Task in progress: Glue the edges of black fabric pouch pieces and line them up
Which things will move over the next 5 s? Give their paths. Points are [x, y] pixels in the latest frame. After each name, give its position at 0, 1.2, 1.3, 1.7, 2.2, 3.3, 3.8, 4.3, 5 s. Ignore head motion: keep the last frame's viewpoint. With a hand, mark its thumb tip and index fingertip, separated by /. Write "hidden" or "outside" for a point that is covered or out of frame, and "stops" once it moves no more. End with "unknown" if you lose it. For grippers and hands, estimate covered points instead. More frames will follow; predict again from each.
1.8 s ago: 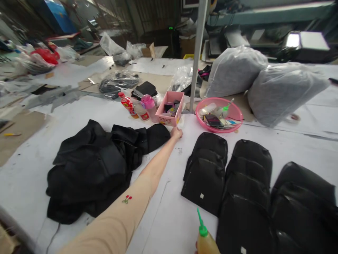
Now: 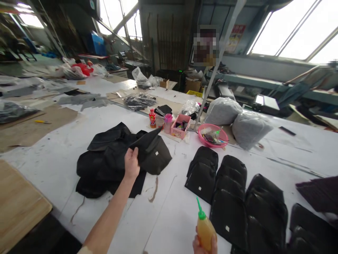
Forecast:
glue bottle with green nozzle: [205, 230] outside outside outside outside [207, 235] [205, 232] [206, 232] [206, 227]
black fabric pouch piece: [154, 151] [164, 219] [163, 218] [164, 233] [167, 239] [170, 230] stops
left hand: [139, 148]/[138, 153] [162, 209]/[164, 206] [162, 207]/[163, 206] [164, 209]/[164, 210] [180, 210]/[177, 208] [181, 231]/[181, 211] stops
right hand: [212, 235]/[207, 225] outside outside outside outside [202, 236]/[210, 230] [201, 232]/[207, 225] [201, 231]/[207, 225] [201, 227]/[208, 223]

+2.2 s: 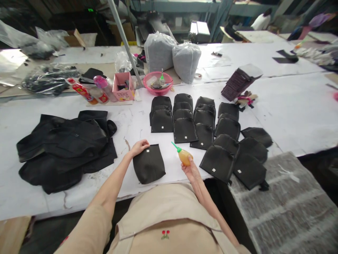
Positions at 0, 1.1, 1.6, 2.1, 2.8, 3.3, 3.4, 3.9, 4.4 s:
glue bottle with green nozzle: [184, 156] [172, 146] [170, 145] [170, 145] [169, 143] [171, 146] [171, 147] [173, 152] [176, 159]
black fabric pouch piece: [149, 164] [153, 161] stops
left hand: [150, 145]/[148, 146] [159, 157]/[155, 147] stops
right hand: [188, 156]/[185, 156] [168, 148]/[174, 143] [166, 147]/[171, 142] [166, 146]/[171, 142] [165, 144]/[171, 141] [166, 147]/[173, 144] [167, 148]/[173, 144] [169, 154]/[176, 150] [173, 160]/[178, 155]

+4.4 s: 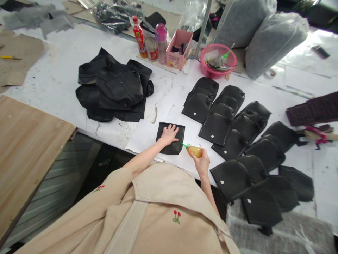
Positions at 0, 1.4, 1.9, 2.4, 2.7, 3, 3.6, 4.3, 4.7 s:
glue bottle with green nozzle: [194, 151] [194, 160] [192, 164] [192, 161] [192, 161] [197, 163] [196, 161] stops
left hand: [178, 139]/[178, 128] [175, 150]/[177, 145] [174, 149]/[177, 146] [174, 149]/[176, 146] [174, 149]/[176, 146] [176, 149]/[177, 145] [181, 145]/[180, 141] stops
right hand: [191, 151]/[197, 149] [191, 160]/[197, 158] [189, 164]/[195, 161] [190, 164]/[194, 159] [190, 164]/[195, 159] [195, 166]/[200, 161] [194, 162]/[200, 159] stops

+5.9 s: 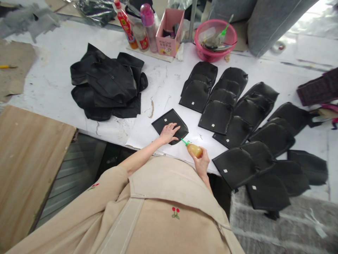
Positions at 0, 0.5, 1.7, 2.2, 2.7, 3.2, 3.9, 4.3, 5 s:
glue bottle with green nozzle: [194, 150] [192, 151] [187, 151] [189, 152] [201, 152] [196, 152] [197, 153] [197, 152] [192, 153]
left hand: [177, 139]/[179, 127] [177, 139]/[179, 127] [172, 137]/[178, 129] [173, 137]/[178, 129] [182, 133]/[178, 126] stops
right hand: [191, 151]/[198, 147] [189, 153]/[196, 148] [184, 153]/[190, 147] [186, 155]/[192, 150] [199, 154]/[206, 152] [193, 154]/[201, 150] [193, 154]/[201, 150] [193, 153]/[201, 150] [189, 155]/[196, 151]

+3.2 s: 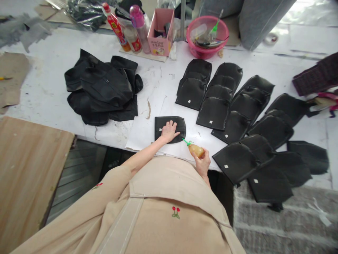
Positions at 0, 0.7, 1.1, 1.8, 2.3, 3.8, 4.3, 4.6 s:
glue bottle with green nozzle: [196, 150] [196, 150] [196, 150] [192, 151] [186, 153] [173, 153] [200, 160] [204, 157]
left hand: [179, 132]/[175, 126] [178, 132]/[174, 126] [179, 132]/[174, 126] [179, 132]/[175, 125] [179, 132]/[175, 125] [179, 132]/[175, 125] [158, 130]/[154, 129] [156, 131]/[154, 131]
right hand: [193, 152]/[200, 148] [192, 152]/[200, 147] [193, 151]/[201, 147] [189, 153]/[196, 148] [183, 155]/[190, 149] [171, 155]/[176, 150] [203, 159]/[201, 157] [209, 158]/[207, 157]

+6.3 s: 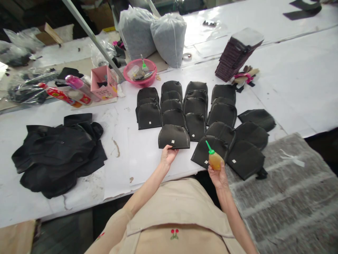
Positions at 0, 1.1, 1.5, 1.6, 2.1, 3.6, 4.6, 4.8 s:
glue bottle with green nozzle: [215, 160] [194, 156] [172, 155] [169, 156] [160, 160] [157, 163] [157, 167] [159, 168]
black fabric pouch piece: [64, 147] [64, 147] [64, 147] [64, 147] [58, 144] [121, 156] [126, 156] [120, 164]
left hand: [173, 147]/[172, 140] [171, 162]/[168, 165] [104, 162]/[103, 156] [94, 159]/[90, 154] [79, 147]/[78, 143] [115, 139]/[117, 134] [124, 149]/[128, 151] [114, 153]/[117, 154]
right hand: [220, 160]/[216, 159] [198, 155]/[195, 154] [174, 154]/[174, 153] [170, 155]/[171, 154] [161, 160]/[162, 157] [158, 161]/[161, 160] [159, 166]/[161, 165] [161, 167]/[164, 166]

